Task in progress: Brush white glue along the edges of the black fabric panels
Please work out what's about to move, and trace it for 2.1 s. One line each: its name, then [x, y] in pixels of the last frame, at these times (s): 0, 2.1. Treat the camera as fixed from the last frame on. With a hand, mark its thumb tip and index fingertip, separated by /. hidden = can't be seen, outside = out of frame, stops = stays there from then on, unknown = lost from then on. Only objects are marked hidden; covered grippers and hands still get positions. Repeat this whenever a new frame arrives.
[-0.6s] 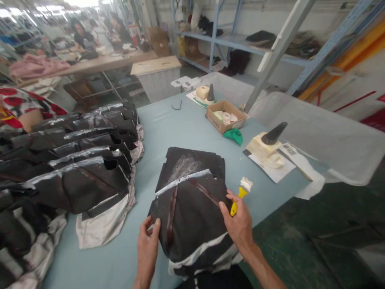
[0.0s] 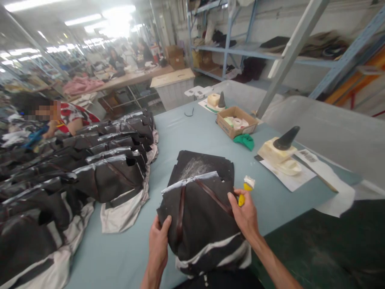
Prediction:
yellow-handled glue brush: [245, 191] [179, 237]
black fabric panel with brown straps and white lining: [203, 223] [103, 193]
left hand: [170, 213]/[168, 210] [141, 263]/[140, 249]
right hand: [230, 192]/[234, 192] [165, 276]/[170, 288]

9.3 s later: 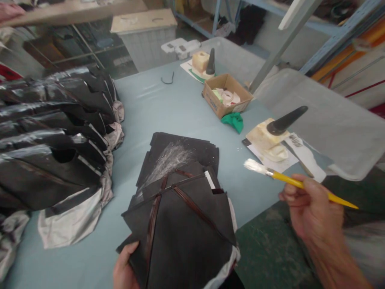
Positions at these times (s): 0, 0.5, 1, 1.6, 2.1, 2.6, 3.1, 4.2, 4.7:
yellow-handled glue brush: [292, 181] [240, 206] [213, 206] [158, 244] outside [96, 283] [154, 244] [232, 207] [229, 218]
black fabric panel with brown straps and white lining: [183, 237] [178, 237] [174, 242] [174, 238] [174, 239] [173, 239] [173, 240] [173, 243] [174, 243]
left hand: [139, 244]/[140, 240] [138, 245]/[136, 246] [136, 245]/[141, 236] [136, 246]/[143, 229] unknown
right hand: [296, 177]/[290, 178] [241, 202]/[236, 201] [210, 200]/[208, 199] [154, 236]/[153, 235] outside [99, 275]/[87, 277] [152, 236]/[147, 238] [230, 197]/[224, 200] [224, 209]/[222, 209]

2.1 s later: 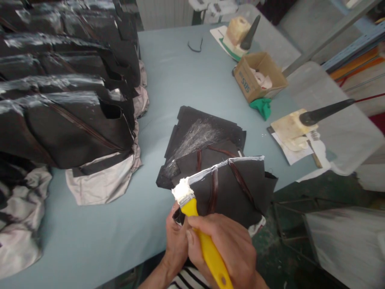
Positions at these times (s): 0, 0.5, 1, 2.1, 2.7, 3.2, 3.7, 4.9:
yellow-handled glue brush: [200, 231] [212, 220] [250, 195] [298, 174] [301, 182] [289, 176] [280, 178] [261, 188]
black fabric panel with brown straps and white lining: [221, 201] [219, 201] [218, 202] [216, 205] [218, 205] [218, 204] [219, 202] [227, 207]
right hand: [196, 226]/[189, 227] [208, 215]/[201, 216] [245, 189]/[239, 190] [299, 166]/[286, 170] [298, 174]/[288, 175] [283, 171]/[276, 171] [274, 177]/[271, 176] [257, 185]/[254, 187]

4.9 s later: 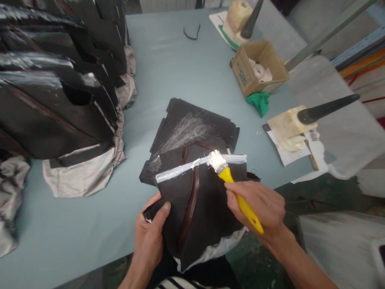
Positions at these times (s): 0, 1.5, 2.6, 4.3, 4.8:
yellow-handled glue brush: [235, 191] [230, 184] [170, 230] hidden hidden
black fabric panel with brown straps and white lining: [203, 209] [200, 206] [204, 197] hidden hidden
right hand: [232, 187]/[227, 190] [233, 180]/[226, 181] [175, 233]/[166, 235] unknown

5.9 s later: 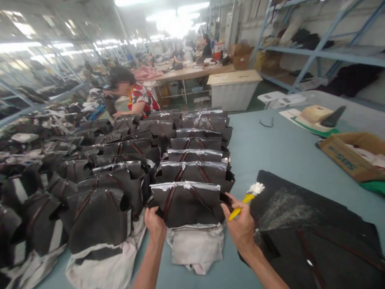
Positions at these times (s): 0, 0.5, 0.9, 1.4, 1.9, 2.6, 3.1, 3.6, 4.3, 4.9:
yellow-handled glue brush: [245, 201] [246, 203] [309, 273] outside outside outside [373, 276] [366, 272] [365, 272] outside
black fabric panel with brown straps and white lining: [189, 210] [185, 204] [178, 194] stops
black fabric panel with brown straps and white lining: [328, 258] [328, 258] [328, 258] [328, 258] [328, 258] [328, 258] [328, 258] [328, 258] outside outside
left hand: [149, 198]/[153, 200] [153, 191]/[154, 191] unknown
right hand: [224, 202]/[233, 207] [223, 202]/[230, 206] [287, 286]/[283, 277] unknown

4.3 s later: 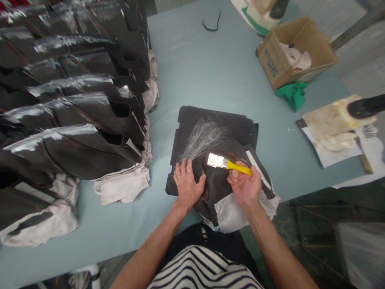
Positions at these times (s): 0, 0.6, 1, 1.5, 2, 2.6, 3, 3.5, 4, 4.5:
yellow-handled glue brush: [232, 165] [244, 167] [253, 163] [243, 158] [243, 159] [241, 179] [218, 198] [208, 206] [206, 202] [229, 186]
black fabric panel with brown straps and white lining: [224, 185] [223, 184] [224, 184] [221, 182] [221, 183] [226, 182] [229, 180] stops
left hand: [202, 176]/[191, 160] [185, 168]/[187, 156] [182, 170]/[188, 161] [182, 172]/[195, 167] [184, 174]/[186, 175] [194, 179]/[198, 173] [198, 185]/[195, 197] [199, 187]/[200, 192] [200, 186]/[201, 193] [197, 186]/[193, 198]
right hand: [251, 164]/[237, 164] [263, 166]/[249, 166] [272, 162]/[259, 162] [262, 156]/[250, 158] [262, 157]/[250, 158] [243, 177]/[236, 173] [214, 202]/[205, 199] [204, 211]/[199, 209] [203, 208]/[196, 208] [224, 191]/[218, 193]

